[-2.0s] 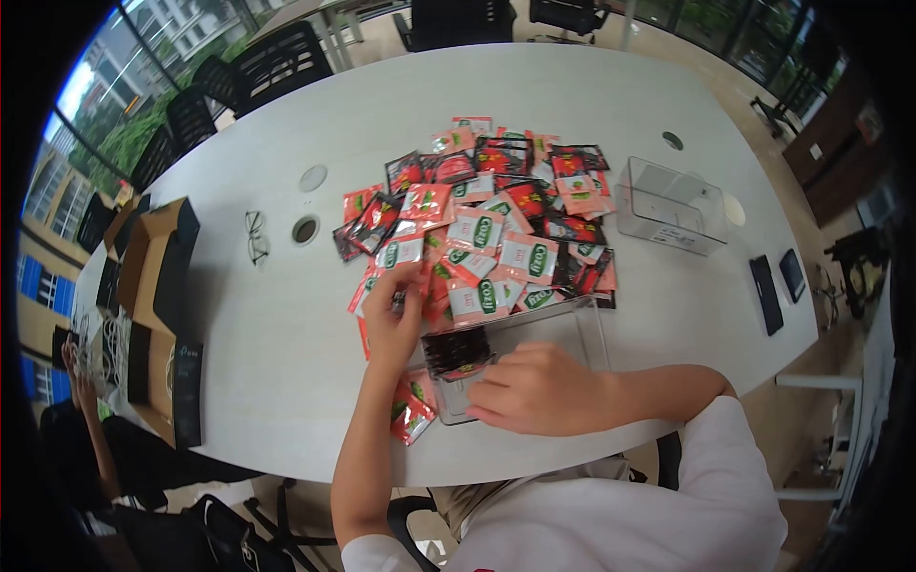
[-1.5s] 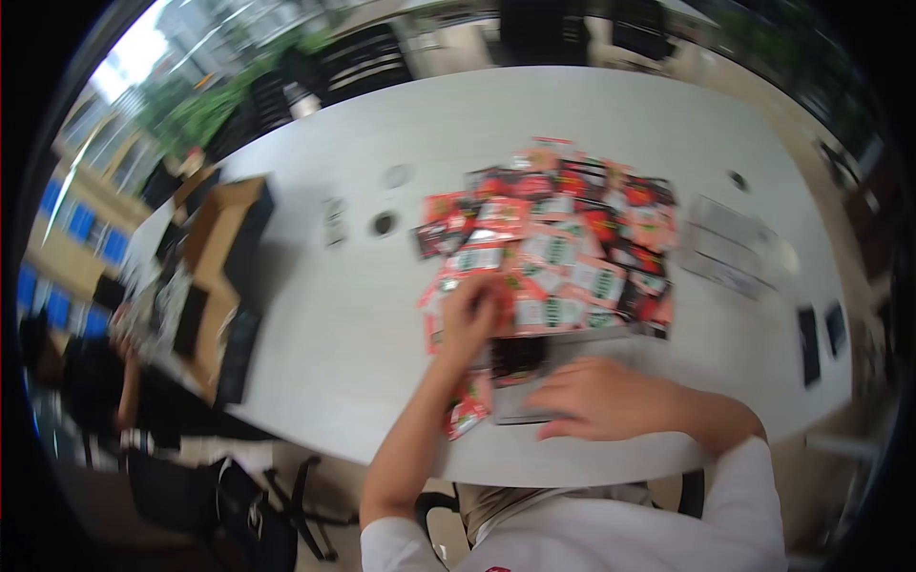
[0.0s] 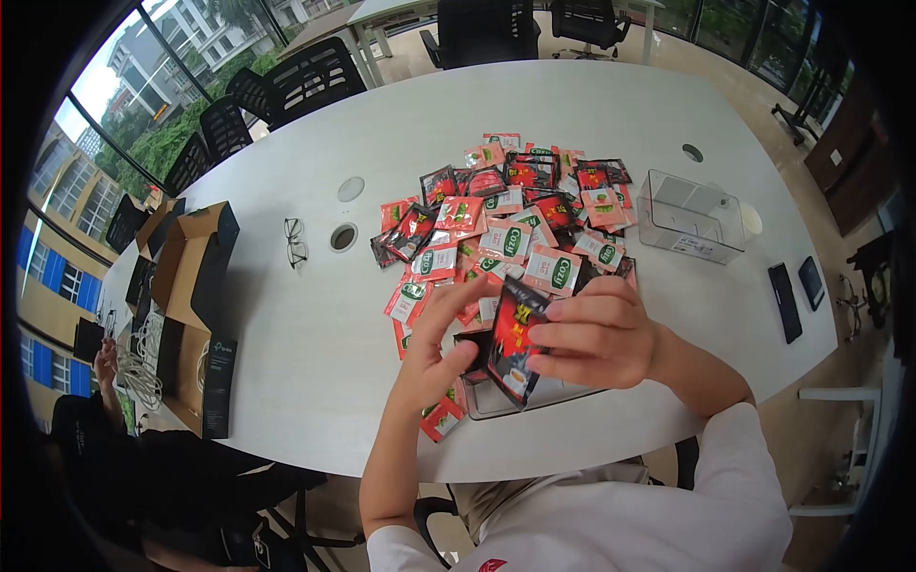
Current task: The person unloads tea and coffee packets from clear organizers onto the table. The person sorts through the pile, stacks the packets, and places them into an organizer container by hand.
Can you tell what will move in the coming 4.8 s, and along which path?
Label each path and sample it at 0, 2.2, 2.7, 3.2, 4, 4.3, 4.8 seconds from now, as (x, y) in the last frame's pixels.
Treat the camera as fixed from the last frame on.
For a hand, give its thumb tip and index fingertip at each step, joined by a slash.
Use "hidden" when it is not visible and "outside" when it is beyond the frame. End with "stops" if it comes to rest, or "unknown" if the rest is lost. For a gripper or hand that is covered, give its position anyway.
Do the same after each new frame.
black and red coffee packet: (517, 340) hidden hidden hidden hidden hidden (497, 384)
left hand: (476, 338)/(487, 279) (714, 455)/(714, 454) unknown
right hand: (549, 357)/(539, 359) (670, 414)/(678, 399) unknown

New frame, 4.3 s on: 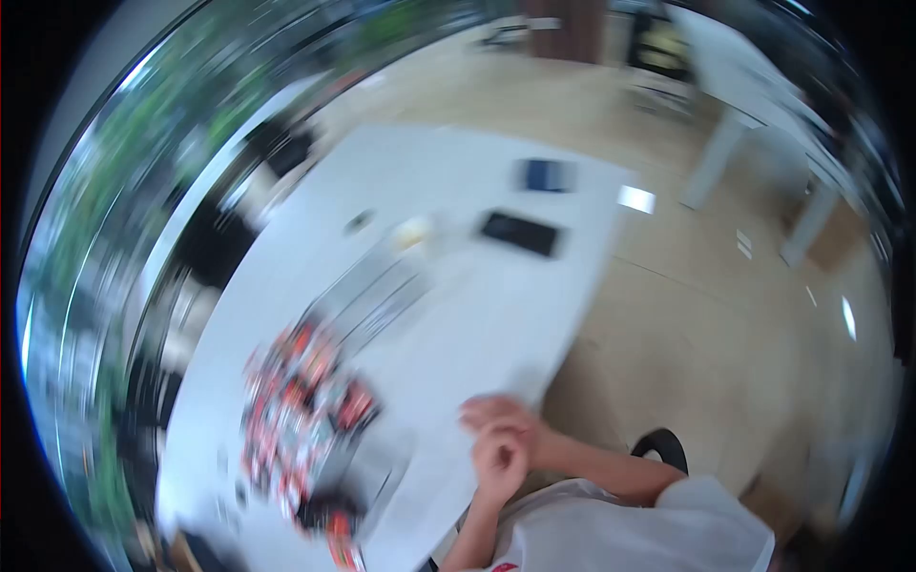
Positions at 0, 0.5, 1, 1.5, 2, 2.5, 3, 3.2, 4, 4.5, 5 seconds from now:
black and red coffee packet: hidden (264, 426) (292, 404) (242, 479) (310, 543) (330, 532) (326, 529) (327, 532) (336, 530) stops
stack of black and red coffee packets: hidden hidden hidden hidden hidden hidden hidden hidden (324, 427) (265, 490) (269, 505)
left hand: (526, 438)/(519, 440) outside (261, 530)/(258, 533) (281, 500)/(280, 499) (286, 499)/(284, 498) (286, 502)/(285, 500) (285, 502)/(285, 501) (283, 502)/(283, 501) (282, 502)/(281, 502) (268, 515)/(252, 493) (263, 510)/(264, 493)
right hand: (481, 447)/(469, 423) (432, 442)/(420, 428) (301, 396)/(300, 374) (264, 448)/(254, 440) (356, 543)/(345, 545) (383, 556)/(365, 538) (367, 553)/(341, 536) (366, 554)/(338, 537) (318, 427)/(314, 416) (258, 483)/(254, 478) (331, 423)/(302, 407)

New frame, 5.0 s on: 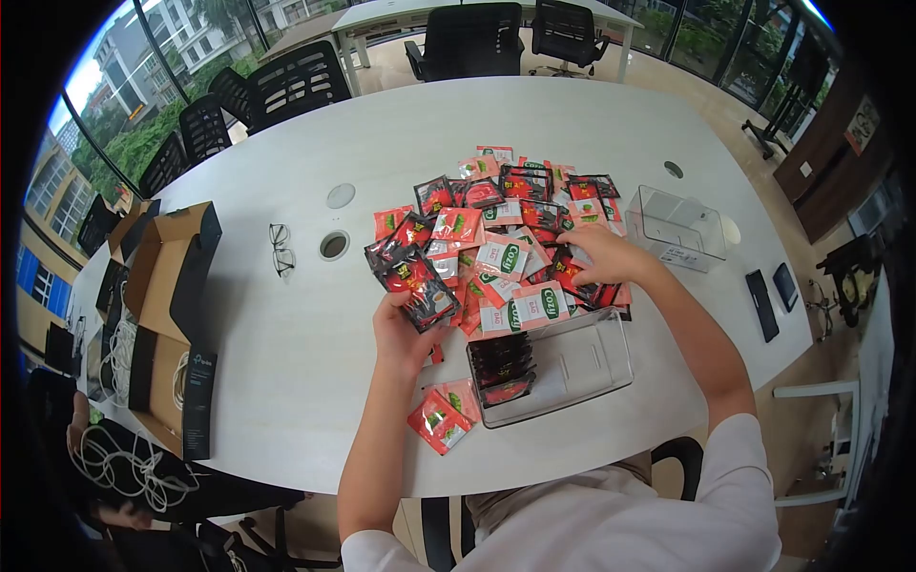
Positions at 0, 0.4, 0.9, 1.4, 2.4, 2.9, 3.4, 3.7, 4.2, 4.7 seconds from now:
stack of black and red coffee packets: (418, 289) (425, 292) (437, 294) (379, 286) (375, 285) (377, 286) (391, 289) (409, 285) stops
black and red coffee packet: (575, 272) (566, 255) (427, 273) hidden hidden hidden hidden hidden hidden hidden
black and red coffee packet: (411, 235) (411, 235) (411, 235) (403, 245) (383, 273) (428, 253) (502, 394) (499, 400) (499, 400) hidden
black and red coffee packet: hidden hidden hidden hidden hidden hidden hidden (424, 278) (478, 261) (504, 401)
left hand: (405, 287)/(423, 270) (411, 293)/(444, 268) (425, 284)/(442, 277) (377, 281)/(393, 263) (354, 270)/(380, 263) (335, 271)/(393, 255) (364, 274)/(401, 257) (404, 278)/(419, 269) (407, 272)/(424, 268) (392, 270)/(430, 271)
right hand: (576, 279)/(558, 238) (571, 265)/(567, 245) (437, 279)/(442, 255) (383, 258)/(401, 236) (375, 276)/(360, 249) (468, 255)/(462, 232) (530, 406)/(531, 396) (523, 369)/(532, 342) (491, 268)/(482, 251) (524, 422)/(520, 416)

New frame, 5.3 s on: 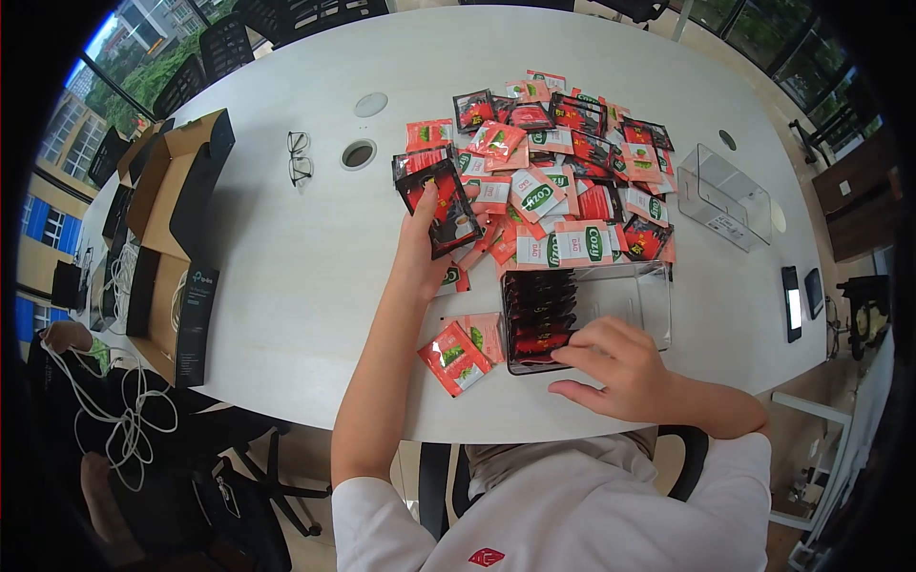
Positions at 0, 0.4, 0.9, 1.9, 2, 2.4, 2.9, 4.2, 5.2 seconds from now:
stack of black and red coffee packets: (439, 207) (441, 209) (443, 209) (367, 196) (370, 194) (360, 197) (403, 205) (410, 194) (395, 193)
black and red coffee packet: (421, 163) (421, 163) (421, 163) (420, 166) (418, 166) (430, 163) (382, 177) hidden hidden
black and red coffee packet: hidden hidden hidden hidden hidden hidden hidden (478, 144) (441, 143)
left hand: (428, 181)/(462, 184) (431, 183)/(465, 187) (429, 184)/(466, 186) (328, 190)/(368, 160) (330, 190)/(368, 159) (324, 191)/(354, 161) (349, 181)/(401, 164) (405, 186)/(431, 171) (374, 179)/(406, 167)
right hand: (564, 387)/(564, 354) (549, 365)/(546, 274) (546, 369)/(539, 283) (449, 187)/(428, 153) (448, 183)/(427, 158) (450, 143)/(439, 141) (397, 190)/(357, 173) (478, 150)/(466, 123) (424, 134)/(438, 124)

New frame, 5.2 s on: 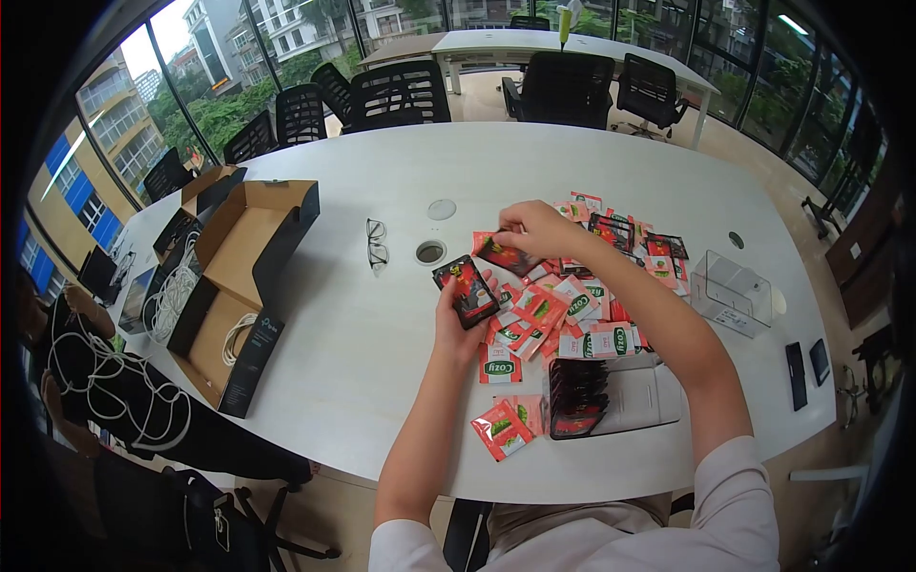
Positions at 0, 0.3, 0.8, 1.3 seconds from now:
black and red coffee packet: (508, 255) (484, 280) hidden hidden
left hand: (452, 276)/(476, 270) (448, 273)/(486, 272) (472, 283)/(493, 280) (484, 296)/(493, 280)
right hand: (496, 246)/(507, 239) (467, 242)/(471, 251) (478, 244)/(483, 244) (583, 251)/(580, 235)

